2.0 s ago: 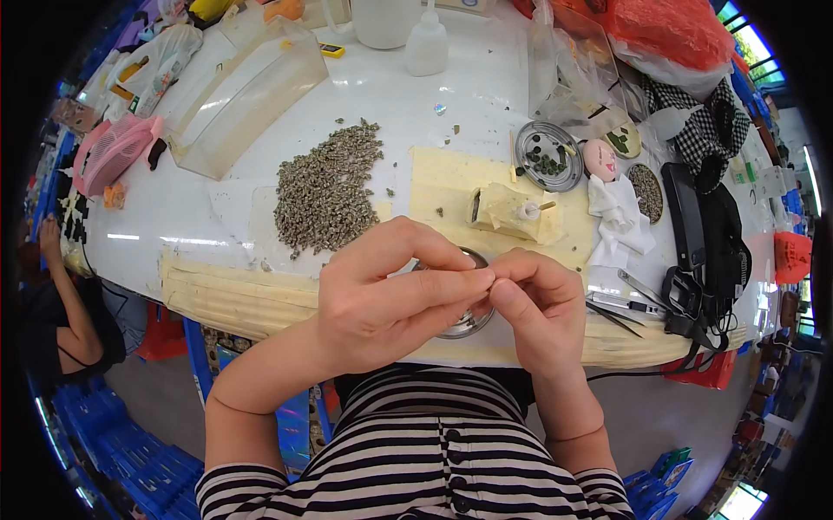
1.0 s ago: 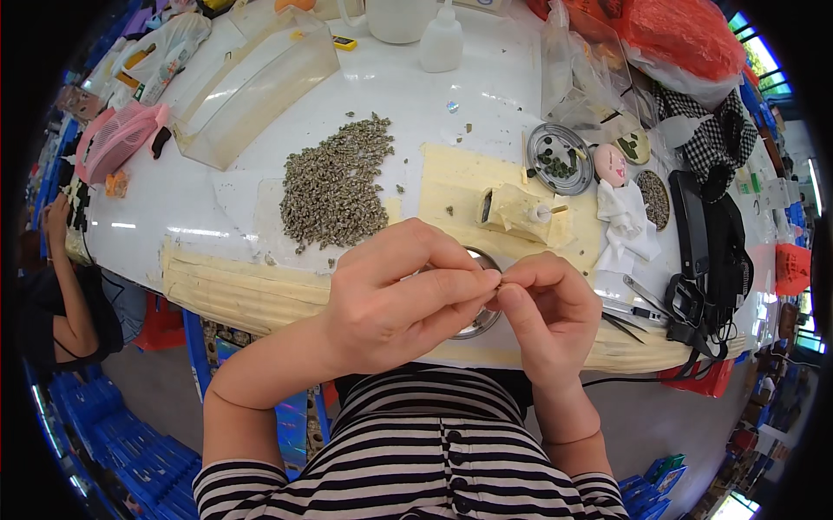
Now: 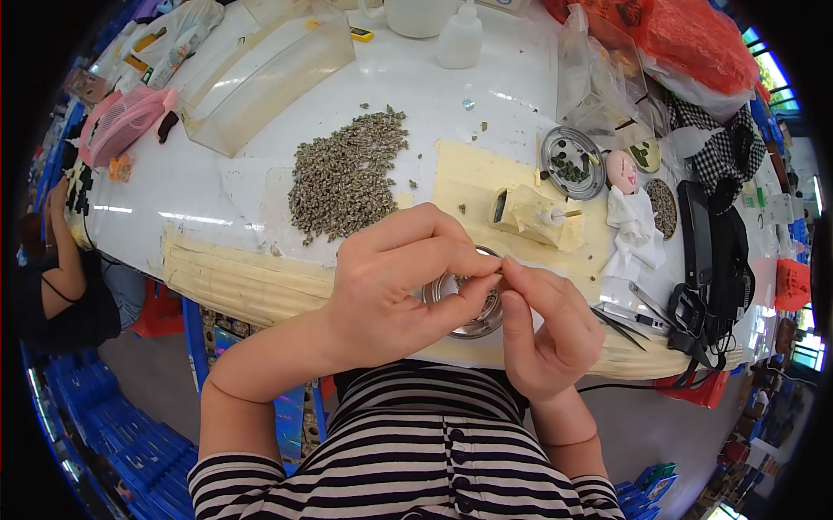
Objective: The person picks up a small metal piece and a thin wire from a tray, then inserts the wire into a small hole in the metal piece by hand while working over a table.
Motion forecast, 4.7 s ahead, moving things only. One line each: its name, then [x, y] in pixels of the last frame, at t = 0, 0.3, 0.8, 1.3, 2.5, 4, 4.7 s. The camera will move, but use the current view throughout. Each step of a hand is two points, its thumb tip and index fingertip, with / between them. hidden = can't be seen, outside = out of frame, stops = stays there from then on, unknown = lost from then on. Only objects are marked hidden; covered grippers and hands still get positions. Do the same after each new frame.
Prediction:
small metal piece: [501, 272] [513, 285] [499, 272] [500, 282] [499, 282] [493, 276] [493, 279]
right hand: [496, 290]/[506, 260] [512, 289]/[507, 271] [489, 294]/[503, 269] [489, 298]/[493, 277] [492, 293]/[506, 276] [490, 298]/[499, 265] [496, 299]/[500, 272]

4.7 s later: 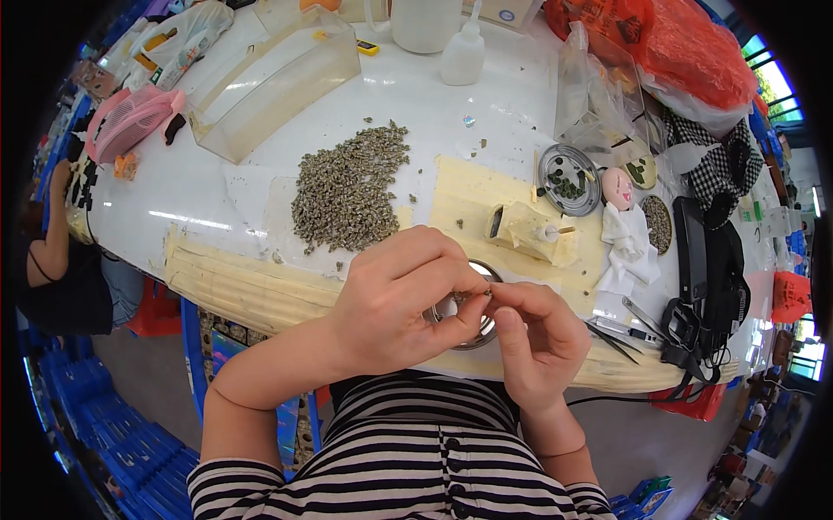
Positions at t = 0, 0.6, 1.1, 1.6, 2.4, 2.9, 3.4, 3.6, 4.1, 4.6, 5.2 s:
small metal piece: [488, 292] [490, 298] [486, 290] [484, 283] [493, 282] [493, 282] [448, 292] [397, 253] [394, 244] [386, 240] [385, 244]
left hand: [469, 297]/[474, 286] [473, 294]/[479, 288] [467, 293]/[473, 281] [464, 289]/[469, 277] [473, 289]/[475, 279] [475, 289]/[473, 280] [432, 295]/[436, 285] [385, 260]/[387, 249] [383, 252]/[387, 244] [371, 245]/[373, 234] [375, 249]/[378, 240]
right hand: [491, 311]/[495, 285] [485, 314]/[494, 285] [480, 309]/[486, 274] [481, 309]/[492, 277] [495, 296]/[498, 273] [496, 298]/[500, 275] [509, 307]/[508, 294] [514, 314]/[511, 302] [506, 309]/[505, 299] [491, 313]/[490, 303] [487, 319]/[490, 309]

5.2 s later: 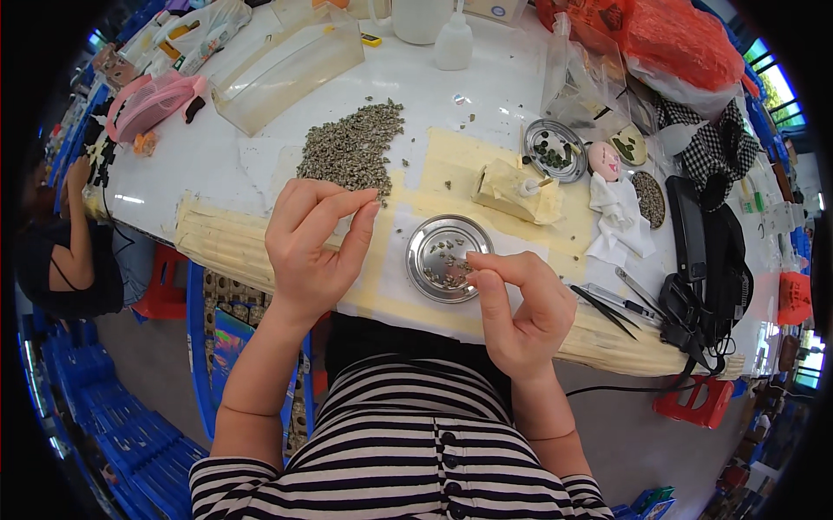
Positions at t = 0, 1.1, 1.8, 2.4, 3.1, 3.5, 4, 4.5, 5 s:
small metal piece: hidden hidden hidden hidden [342, 139] [357, 145] [457, 206] [469, 229] [469, 237]
left hand: [368, 205]/[370, 193] [355, 195]/[359, 179] [369, 203]/[371, 188] [328, 175]/[332, 159] [328, 141]/[327, 137] [341, 140]/[346, 143] [438, 191]/[451, 197] [452, 237]/[459, 217] [452, 242]/[460, 221]
right hand: [472, 271]/[474, 258] [475, 270]/[477, 258] outside unknown

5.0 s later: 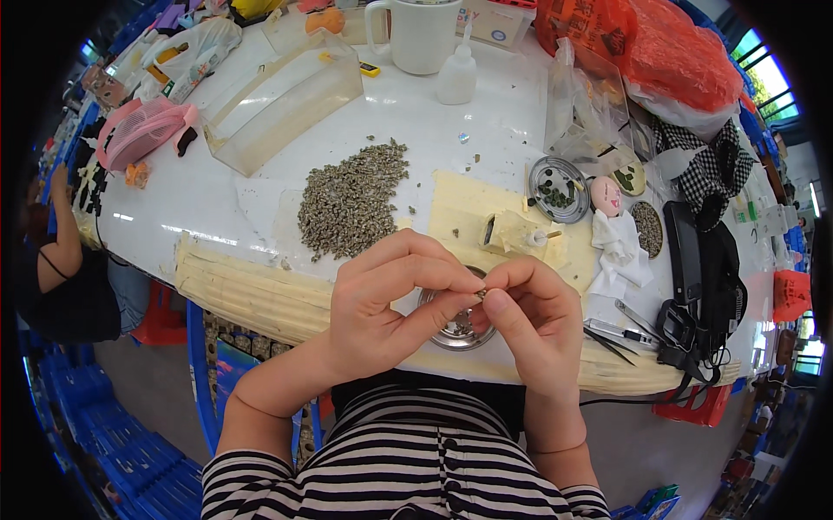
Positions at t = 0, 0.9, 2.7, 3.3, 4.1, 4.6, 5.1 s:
thin wire tool with a short wooden handle: [553, 235] [553, 235] [536, 287] [532, 285] [548, 226] stops
left hand: [465, 298]/[474, 282] [476, 317]/[490, 299] [462, 301]/[472, 278] [461, 300]/[470, 281] [462, 301]/[470, 279] [460, 303]/[472, 282] [459, 309]/[478, 286]
right hand: [485, 298]/[480, 289] [491, 308]/[499, 302] [547, 283]/[536, 270] [541, 284]/[532, 271] [560, 248]/[573, 230] [477, 313]/[483, 291] [480, 311]/[463, 295]

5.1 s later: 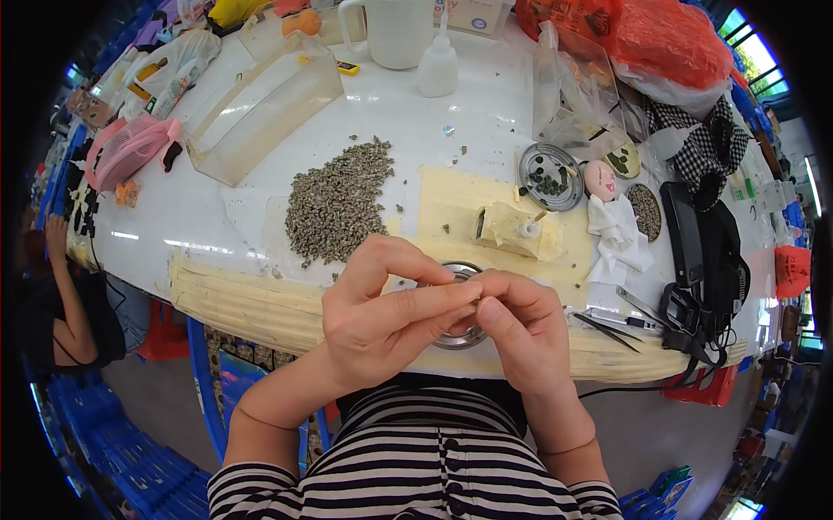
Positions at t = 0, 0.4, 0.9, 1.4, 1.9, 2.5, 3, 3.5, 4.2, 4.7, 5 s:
small metal piece: [476, 302] [467, 288] [480, 308] [482, 303] [467, 287] [482, 305] [477, 303] [472, 287] [474, 294] [489, 318] [483, 321]
left hand: [453, 308]/[470, 284] [451, 298]/[462, 278] [458, 314]/[476, 290] [454, 312]/[471, 288] [453, 302]/[460, 280] [461, 313]/[476, 295] [453, 312]/[471, 288] [455, 302]/[463, 277] [453, 306]/[465, 284] [458, 329]/[482, 304] [458, 329]/[477, 306]
right hand: [475, 309]/[456, 293] [468, 319]/[475, 292] [482, 311]/[471, 294] [474, 312]/[471, 285] [467, 309]/[474, 285] [486, 302]/[476, 296] [489, 298]/[467, 296] [473, 313]/[478, 282] [468, 318]/[478, 290] [489, 311]/[481, 307] [490, 309]/[472, 308]

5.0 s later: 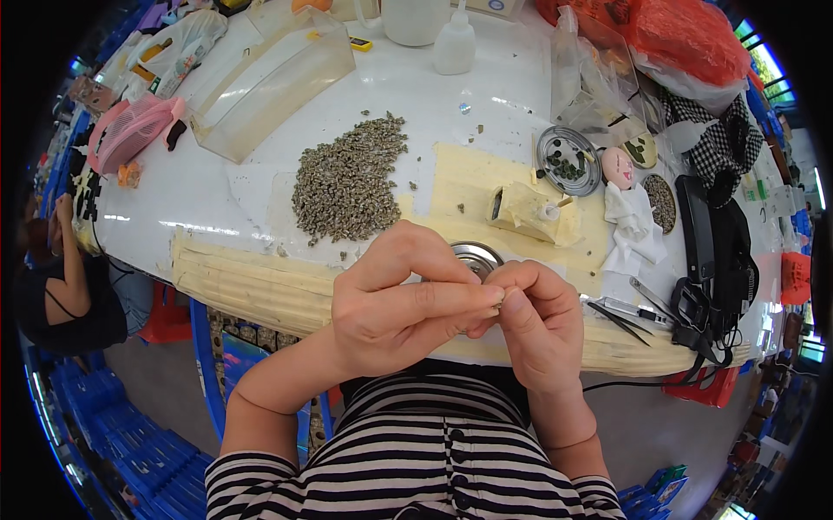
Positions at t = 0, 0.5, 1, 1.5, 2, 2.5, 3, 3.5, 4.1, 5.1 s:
small metal piece: [498, 305] [492, 276] [499, 290] [491, 283] [488, 279] [497, 290] [491, 282] [486, 281] [493, 286] [497, 290]
left hand: [472, 313]/[494, 289] [469, 290]/[480, 265] [470, 295]/[493, 281] [464, 296]/[482, 275] [462, 286]/[483, 270] [465, 299]/[486, 276] [466, 293]/[482, 277] [465, 290]/[481, 273] [466, 294]/[486, 275] [467, 294]/[487, 278]
right hand: [507, 293]/[487, 291] [487, 307]/[498, 274] [493, 308]/[498, 282] [487, 305]/[487, 270] [481, 312]/[491, 284] [491, 304]/[487, 277] [487, 302]/[488, 270] [482, 312]/[491, 281] [482, 312]/[495, 283] [482, 297]/[488, 277]

